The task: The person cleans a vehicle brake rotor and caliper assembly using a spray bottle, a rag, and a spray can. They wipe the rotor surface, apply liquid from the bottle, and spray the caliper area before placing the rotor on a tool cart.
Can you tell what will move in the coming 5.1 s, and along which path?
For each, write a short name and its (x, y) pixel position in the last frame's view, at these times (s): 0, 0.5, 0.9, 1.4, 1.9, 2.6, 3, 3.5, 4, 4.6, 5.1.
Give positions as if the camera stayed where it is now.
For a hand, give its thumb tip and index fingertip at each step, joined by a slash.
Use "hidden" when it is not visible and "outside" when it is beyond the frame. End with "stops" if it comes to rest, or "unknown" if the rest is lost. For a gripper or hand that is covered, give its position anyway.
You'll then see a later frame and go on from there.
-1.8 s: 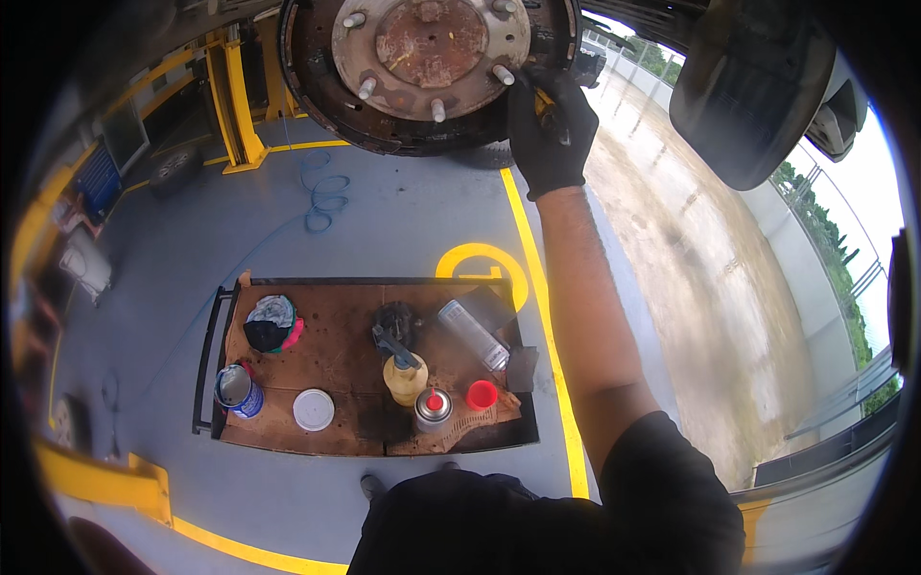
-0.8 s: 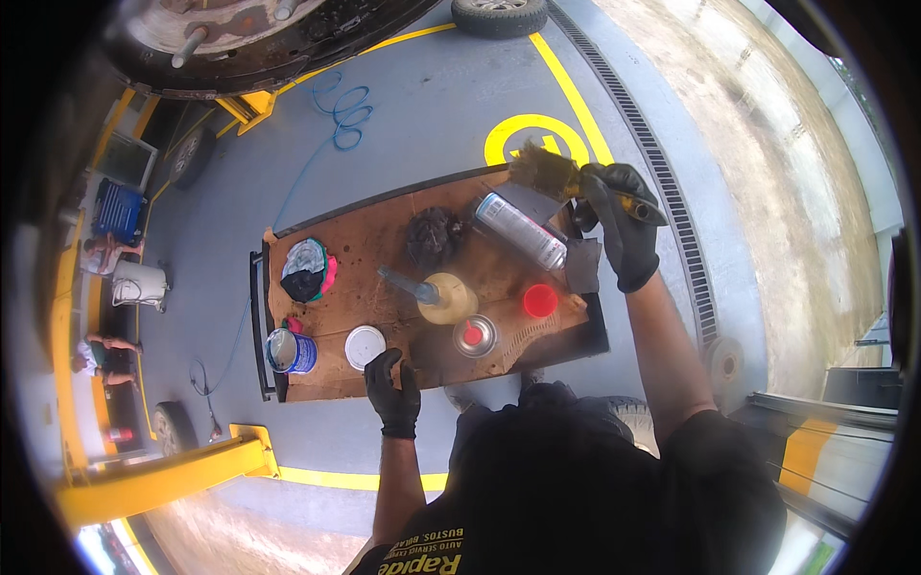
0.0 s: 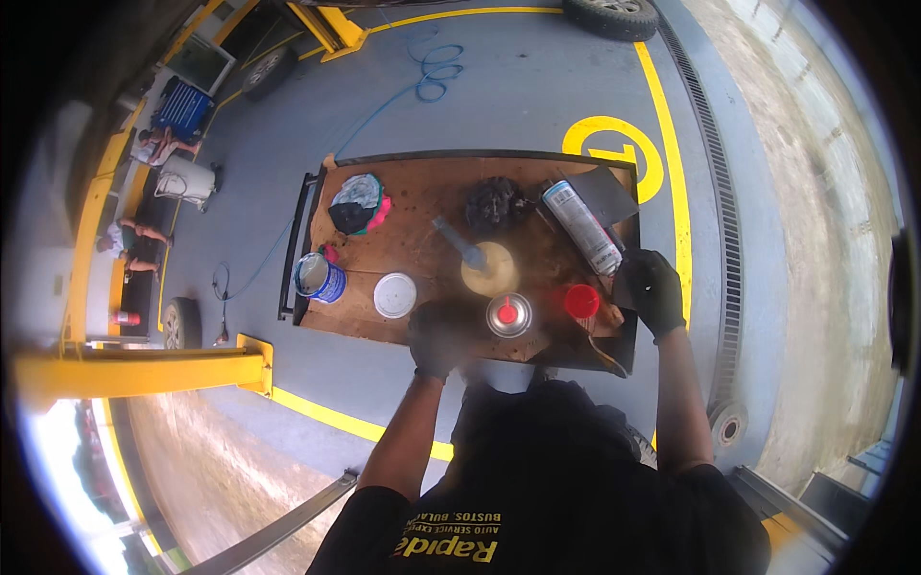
aerosol spray can with red nozzle: (509, 315) (509, 315) (541, 296) (631, 426) hidden hidden hidden hidden (40, 334) (72, 349) (53, 374)
left hand: (460, 322)/(449, 308) (501, 303)/(481, 249) (527, 276)/(522, 238) (562, 318)/(578, 264) (374, 370)/(365, 356) (356, 396)/(355, 394) (311, 288)/(306, 282) (343, 265)/(340, 266) stops
right hand: (627, 272)/(629, 256) (515, 351)/(522, 307) (521, 301)/(550, 280) (654, 389)/(728, 381) unknown

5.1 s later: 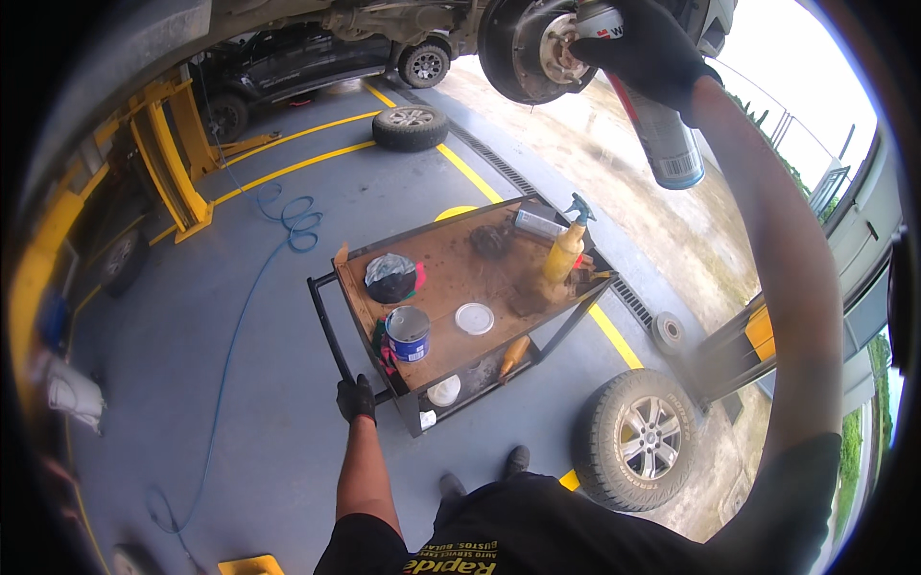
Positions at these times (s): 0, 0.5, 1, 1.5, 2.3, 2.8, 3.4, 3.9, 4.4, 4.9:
aerosol spray can with red nozzle: (643, 98) (631, 113) (613, 154) (601, 179) (631, 134) (593, 164) (601, 172) (657, 108) (671, 98) (675, 96)
left hand: (361, 376)/(352, 384) (362, 375)/(353, 383) (362, 375)/(351, 384) (361, 376)/(351, 384) (357, 376)/(347, 385) (354, 376)/(346, 385) (351, 378)/(343, 387) (349, 378)/(342, 388) (335, 393)/(329, 404) (444, 390)/(415, 399)
right hand: (590, 40)/outside (578, 70)/(574, 1) (566, 115)/(556, 53) (565, 157)/(557, 104) (598, 86)/(620, 37) (558, 126)/(572, 73) (566, 129)/(578, 80) (628, 42)/(649, 2) (653, 46)/(671, 18) (668, 60)/(676, 34)

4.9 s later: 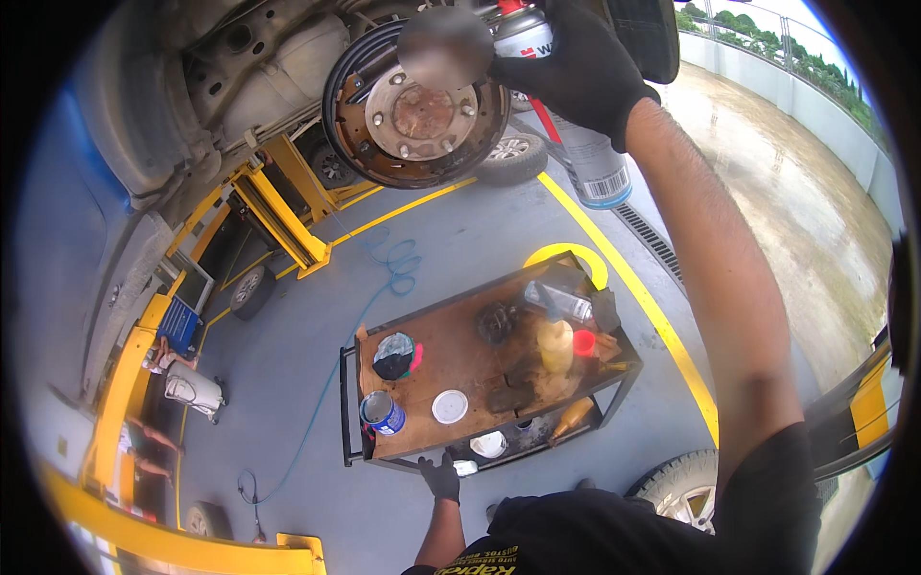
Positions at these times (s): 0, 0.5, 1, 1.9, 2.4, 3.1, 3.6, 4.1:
aerosol spray can with red nozzle: (567, 109) (609, 136) (614, 146) (582, 124) (608, 154) (607, 166) (560, 256) (478, 191)
left hand: (444, 455)/(422, 456) (437, 428)/(424, 440) (444, 432)/(431, 434) (446, 433)/(429, 436) (448, 429)/(436, 431) (456, 443)/(445, 441) (435, 432)/(432, 433) (447, 438)/(447, 436)
right hand: (490, 58)/outside (547, 82)/(555, 17) (565, 101)/(561, 35) (513, 82)/(507, 9) (557, 116)/(550, 55) (553, 133)/(551, 62) (519, 234)/(518, 172) (419, 168)/(429, 88)

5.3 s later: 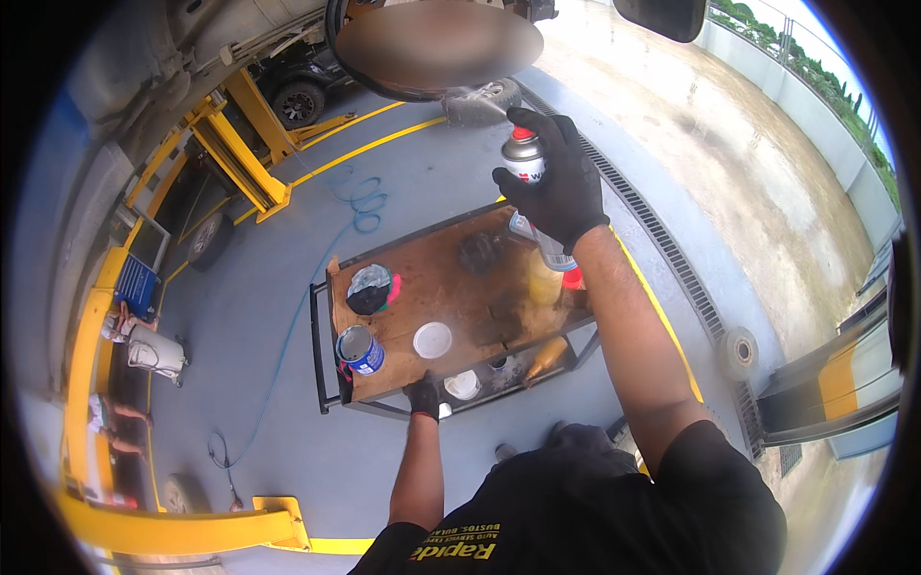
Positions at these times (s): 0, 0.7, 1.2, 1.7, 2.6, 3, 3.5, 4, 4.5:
aerosol spray can with red nozzle: (541, 201) (635, 34) (618, 34) (595, 63) (591, 73) (582, 94) (553, 124) (540, 140) (523, 161)
left hand: (429, 369)/(414, 365) (402, 390)/(397, 393) (398, 395)/(405, 400) (424, 391)/(426, 397) (431, 383)/(435, 388) (432, 384)/(437, 389) (437, 381)/(436, 388) (364, 414)/(369, 431) (355, 401)/(364, 408)
right hand: (503, 178)/(511, 121) outside (578, 3)/outside (561, 37)/outside (551, 55)/(547, 8) (543, 75)/(542, 30) (518, 104)/(518, 66) (503, 121)/(509, 77) (489, 142)/(485, 90)

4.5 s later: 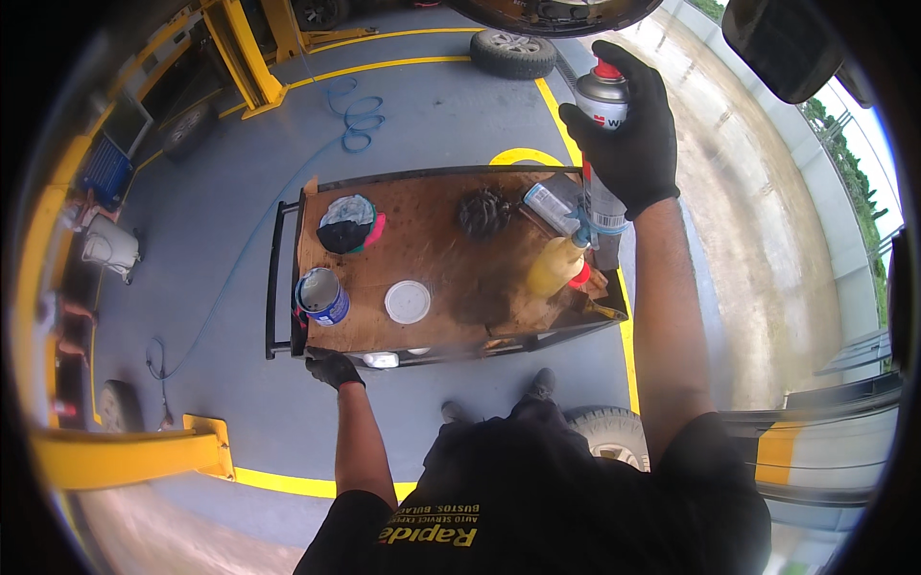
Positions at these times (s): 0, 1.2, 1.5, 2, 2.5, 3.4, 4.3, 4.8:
aerosol spray can with red nozzle: (604, 149) (586, 153) (556, 87) outside outside (744, 10) (716, 52) (687, 84)
left hand: (306, 344)/(314, 351) (309, 339)/(316, 351) (315, 338)/(316, 349) (320, 339)/(317, 348) (321, 336)/(320, 345) (308, 357)/(314, 360) (451, 442)/(448, 453) (467, 436)/(461, 450)
right hand: (569, 109)/(595, 49) (544, 109)/(562, 41) (499, 46)/outside outside unknown

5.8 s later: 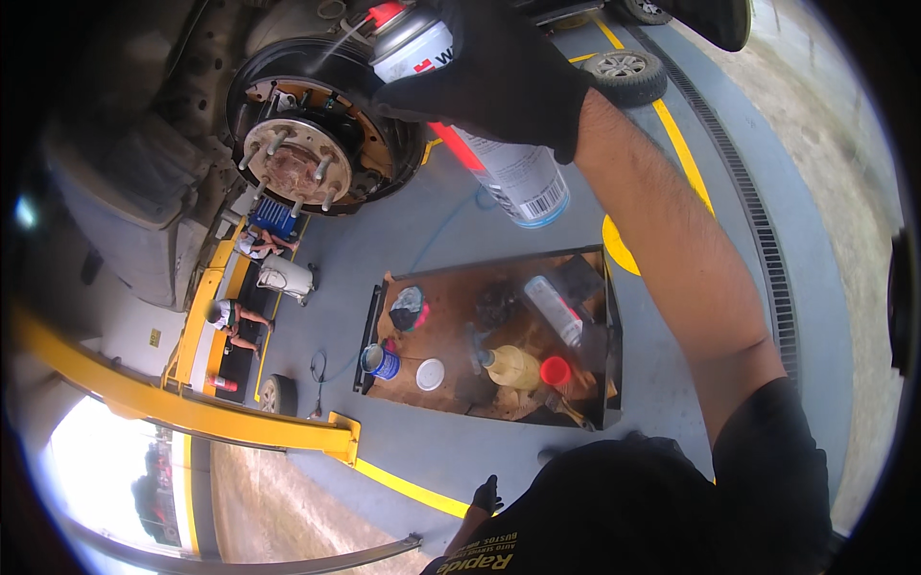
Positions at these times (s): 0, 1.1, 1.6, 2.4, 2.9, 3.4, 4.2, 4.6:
aerosol spray can with red nozzle: (475, 121) (573, 347) (653, 216) (460, 5) (469, 36) (512, 119) (519, 184) (503, 229)
left hand: (494, 473)/(497, 482) (581, 413)/(556, 351) (684, 301)/(653, 223) (634, 148)/(546, 85) (574, 354)/(547, 305) (565, 425)/(554, 408) (546, 531)/(547, 536) (454, 514)/(459, 517)
right hand: (391, 86)/outside (551, 344)/(564, 260) (622, 227)/(643, 103) outside (338, 46)/(311, 13) (425, 109)/(404, 40) (463, 178)/(453, 106) (457, 193)/(457, 124)

